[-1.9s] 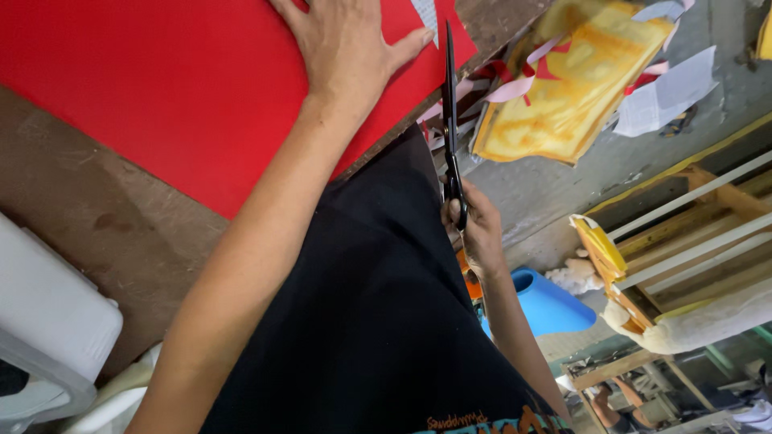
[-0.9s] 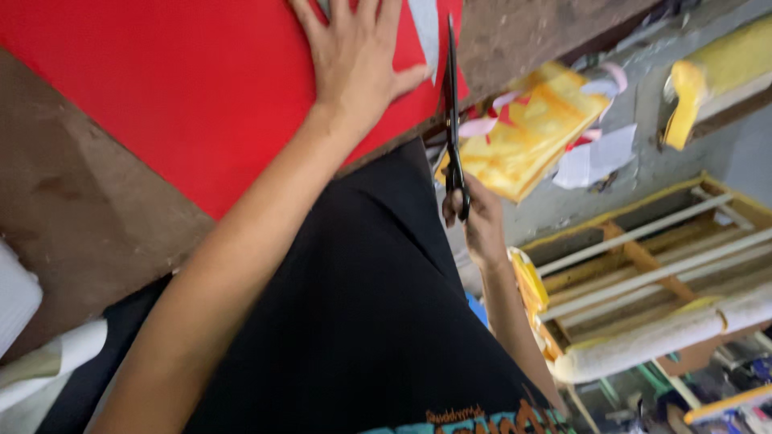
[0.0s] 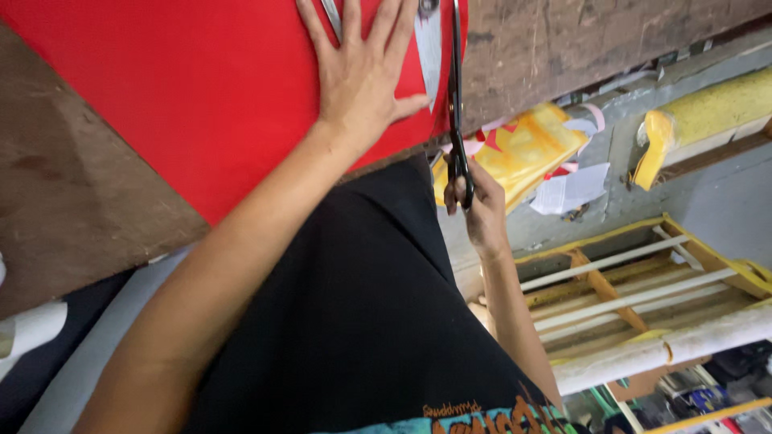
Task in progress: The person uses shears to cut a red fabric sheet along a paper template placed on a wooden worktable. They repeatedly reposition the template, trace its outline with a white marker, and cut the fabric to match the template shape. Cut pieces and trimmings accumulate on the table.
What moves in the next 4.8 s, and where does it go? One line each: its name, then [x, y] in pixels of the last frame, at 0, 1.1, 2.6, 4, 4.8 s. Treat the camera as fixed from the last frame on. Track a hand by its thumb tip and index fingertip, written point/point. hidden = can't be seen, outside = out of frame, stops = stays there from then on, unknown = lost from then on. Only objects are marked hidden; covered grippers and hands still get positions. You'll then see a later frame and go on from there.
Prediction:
black-handled shears: [456, 111] [468, 55] outside outside outside
left hand: [420, 100]/outside [424, 108]/outside [430, 117]/[418, 6] [427, 116]/[419, 10] [431, 120]/[421, 20]
right hand: [459, 181]/[450, 160] [477, 134]/[462, 117] [491, 57]/[471, 43] outside outside

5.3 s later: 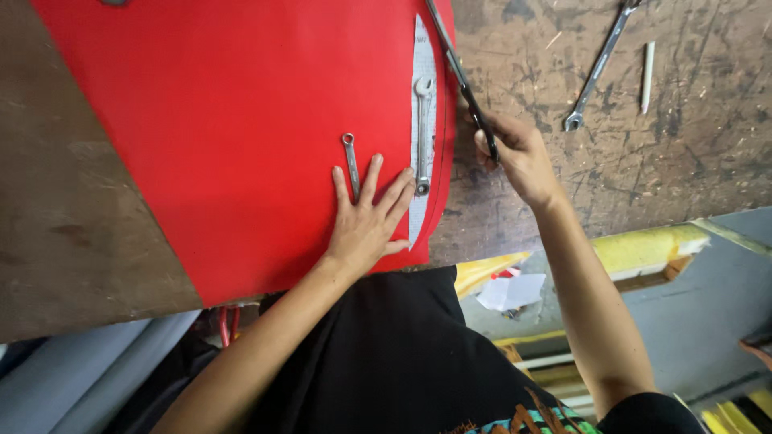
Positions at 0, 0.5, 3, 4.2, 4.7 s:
black-handled shears: [460, 77] [447, 85] [532, 47] [539, 220] [539, 220]
silver ratchet combination wrench: [423, 136] [423, 136] [423, 136] [417, 124] [466, 149]
left hand: [406, 248]/[411, 181] [382, 191]/[376, 153] outside [393, 176]/[393, 100] [410, 177]/[405, 98]
right hand: [478, 137]/[470, 117] [433, 135]/[430, 119] [466, 140]/[484, 107] [406, 160]/[427, 148] [456, 161]/[474, 157]

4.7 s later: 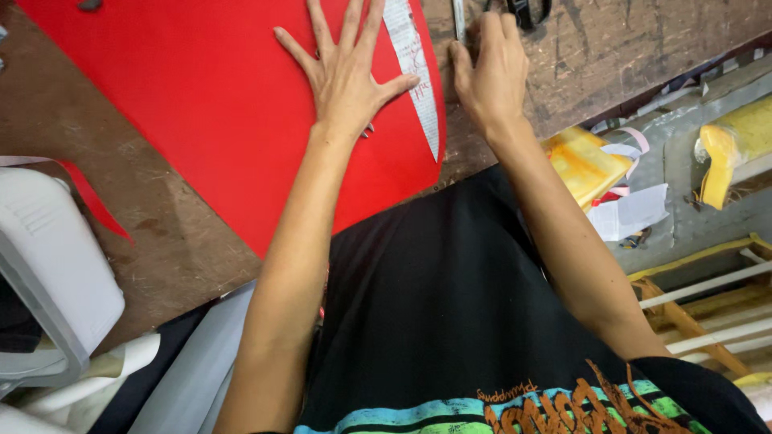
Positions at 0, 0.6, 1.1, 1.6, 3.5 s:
silver ratchet combination wrench: [458, 18] [413, 58] stops
curved white paper template: [411, 60] [412, 63] [413, 66] [422, 87] [422, 87]
right hand: [455, 40]/[472, 25] [429, 104]/[430, 67] [428, 106]/[427, 76] [454, 42]/[470, 26] [432, 149]/[433, 112]

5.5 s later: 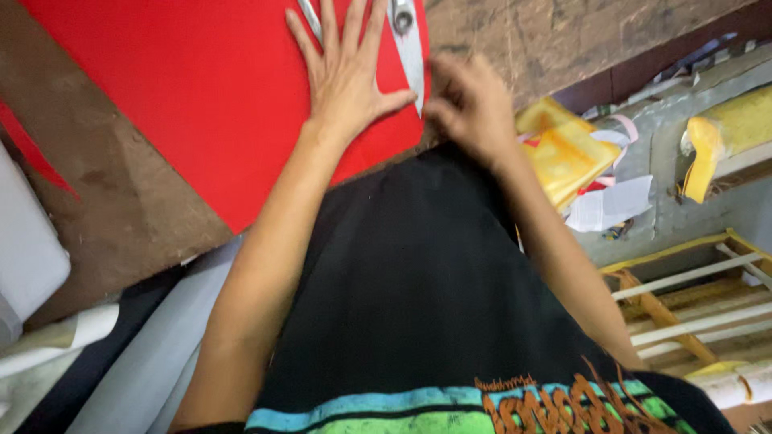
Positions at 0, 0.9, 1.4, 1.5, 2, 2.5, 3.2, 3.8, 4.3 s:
black-handled shears: hidden hidden [479, 212] [467, 220] [445, 213] [442, 204] [439, 201] [440, 184] [435, 166]
left hand: [411, 97]/outside [387, 143]/[378, 112] [391, 157]/[388, 136] [390, 158]/[388, 136] [389, 152]/[387, 135] [389, 153]/[387, 139] [389, 154]/[387, 139] stops

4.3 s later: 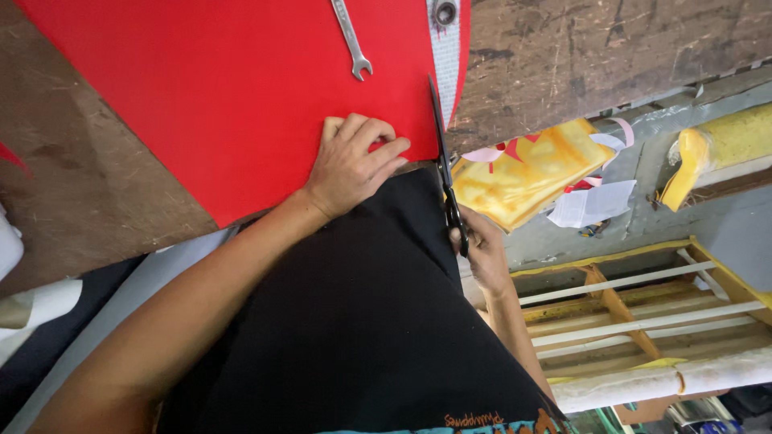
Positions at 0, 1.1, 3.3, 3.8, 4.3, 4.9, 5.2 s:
black-handled shears: [445, 169] [438, 134] [428, 52] [420, 28] [416, 5] outside outside
left hand: [401, 164]/[404, 145] [398, 166]/[405, 147] outside unknown
right hand: [449, 232]/[448, 208] [443, 202]/[437, 181] [437, 131]/[431, 111] [429, 114]/[423, 95] [424, 90]/[420, 68] [411, 52]/[409, 32] [406, 35]/[406, 16]

